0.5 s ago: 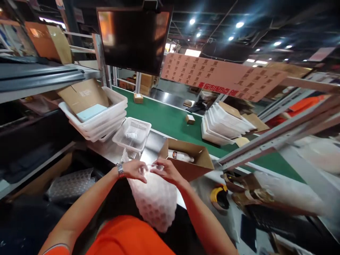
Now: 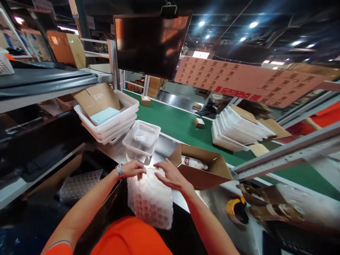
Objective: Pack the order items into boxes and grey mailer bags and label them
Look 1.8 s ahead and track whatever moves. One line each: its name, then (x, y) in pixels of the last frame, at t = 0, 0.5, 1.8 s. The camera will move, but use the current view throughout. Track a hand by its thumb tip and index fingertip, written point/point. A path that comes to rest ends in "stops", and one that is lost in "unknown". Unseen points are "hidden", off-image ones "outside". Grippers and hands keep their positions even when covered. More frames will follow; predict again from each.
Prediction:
clear air-cushion wrap sheet: (150, 198) (135, 175) (128, 168)
small air-cushion wrap piece: hidden (113, 161) (127, 142)
left hand: (150, 173)/(143, 177) (114, 154)/(116, 160) (118, 163)/(121, 165)
right hand: (155, 172)/(154, 169) (153, 151)/(160, 160) (143, 177)/(144, 177)

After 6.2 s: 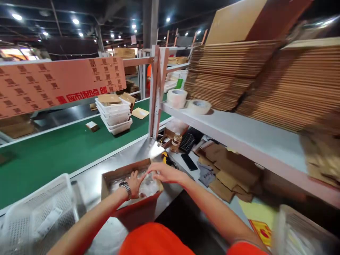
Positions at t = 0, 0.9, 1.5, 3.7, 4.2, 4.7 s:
clear air-cushion wrap sheet: (142, 187) (126, 195) (125, 194) hidden hidden hidden
yellow and black tape dispenser: (169, 161) (169, 161) (169, 161) (169, 161) (167, 162) (149, 160)
left hand: (142, 198)/(144, 174) (124, 206)/(106, 190) (115, 199)/(105, 181) (115, 183)/(111, 186) (114, 179)/(112, 183) (113, 178)/(112, 182)
right hand: (152, 179)/(147, 176) (137, 200)/(126, 195) (137, 200)/(126, 194) (145, 180)/(150, 171) (161, 170)/(166, 161) (148, 157)/(146, 156)

